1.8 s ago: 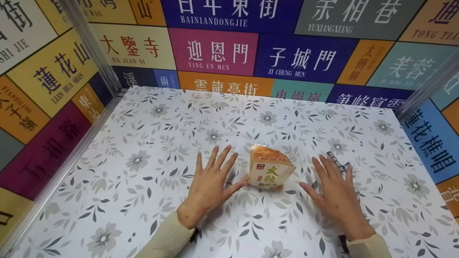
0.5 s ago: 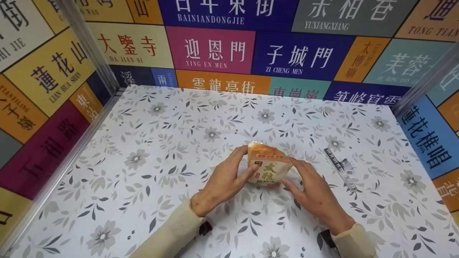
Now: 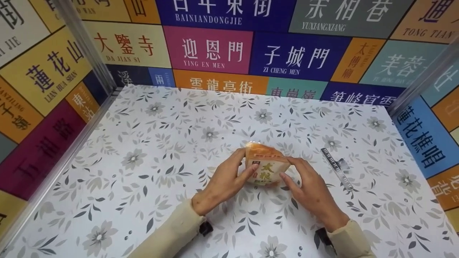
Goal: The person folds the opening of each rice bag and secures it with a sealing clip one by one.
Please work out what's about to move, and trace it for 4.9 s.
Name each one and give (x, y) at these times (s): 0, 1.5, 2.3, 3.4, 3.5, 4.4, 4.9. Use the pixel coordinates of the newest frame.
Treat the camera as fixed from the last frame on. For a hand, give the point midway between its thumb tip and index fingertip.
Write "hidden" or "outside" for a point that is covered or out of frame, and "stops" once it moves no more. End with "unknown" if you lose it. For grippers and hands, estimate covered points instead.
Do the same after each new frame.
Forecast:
left hand: (262, 154) (273, 150) (279, 153) stops

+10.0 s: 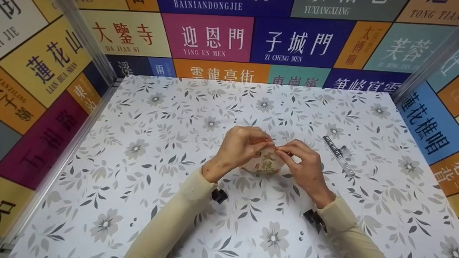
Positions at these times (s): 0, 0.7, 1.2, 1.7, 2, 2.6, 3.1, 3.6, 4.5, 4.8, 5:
right hand: (280, 148) (283, 151) (284, 152) (285, 153) (285, 153) (286, 154) (287, 155) (288, 155) (288, 156) (300, 150) (316, 144)

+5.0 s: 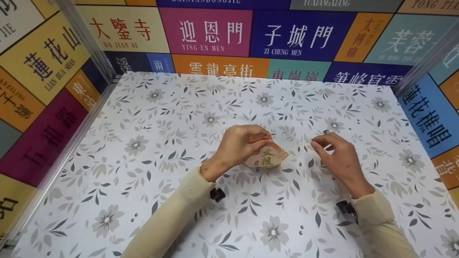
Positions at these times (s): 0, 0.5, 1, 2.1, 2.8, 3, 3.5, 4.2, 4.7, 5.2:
black and white sealing clip: (328, 133) (328, 133) (338, 147) (332, 152) (327, 155) (323, 154) (318, 144) (315, 142) (313, 144) (306, 146)
right hand: (316, 139) (341, 137) (349, 141) (342, 142) (335, 145) (331, 143) (328, 138) (327, 137) (324, 139) (320, 143)

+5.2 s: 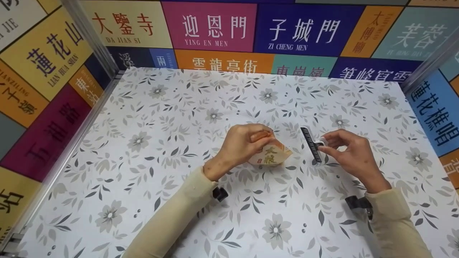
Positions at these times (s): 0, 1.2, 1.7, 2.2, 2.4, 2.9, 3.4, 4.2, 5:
black and white sealing clip: (311, 145) (301, 157) (299, 159) (298, 159) (298, 158) (296, 157) (295, 156) (293, 153) (293, 152)
right hand: (325, 141) (315, 153) (313, 155) (311, 155) (311, 154) (308, 151) (307, 148) (304, 146) (301, 146)

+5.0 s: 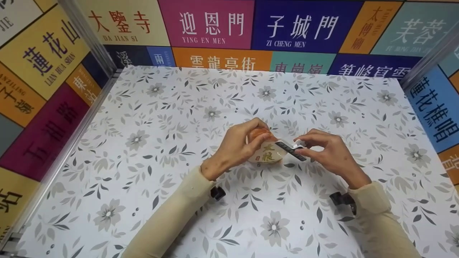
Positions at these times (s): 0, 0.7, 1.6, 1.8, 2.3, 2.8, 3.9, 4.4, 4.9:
black and white sealing clip: (291, 150) (289, 150) (287, 148) (287, 148) (286, 147) (284, 146) stops

